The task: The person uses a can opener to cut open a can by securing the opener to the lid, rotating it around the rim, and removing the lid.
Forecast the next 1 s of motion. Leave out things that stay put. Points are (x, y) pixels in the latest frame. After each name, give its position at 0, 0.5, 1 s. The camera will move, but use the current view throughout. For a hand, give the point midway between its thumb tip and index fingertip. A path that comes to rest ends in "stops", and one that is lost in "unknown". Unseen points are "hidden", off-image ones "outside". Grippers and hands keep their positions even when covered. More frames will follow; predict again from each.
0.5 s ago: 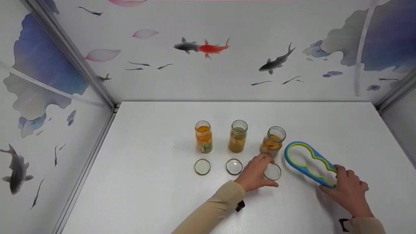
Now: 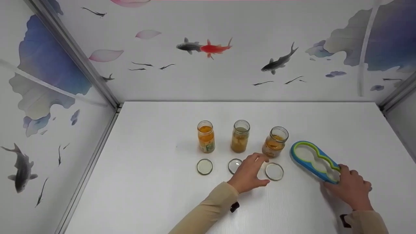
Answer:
left hand: (272, 172) (263, 171) unknown

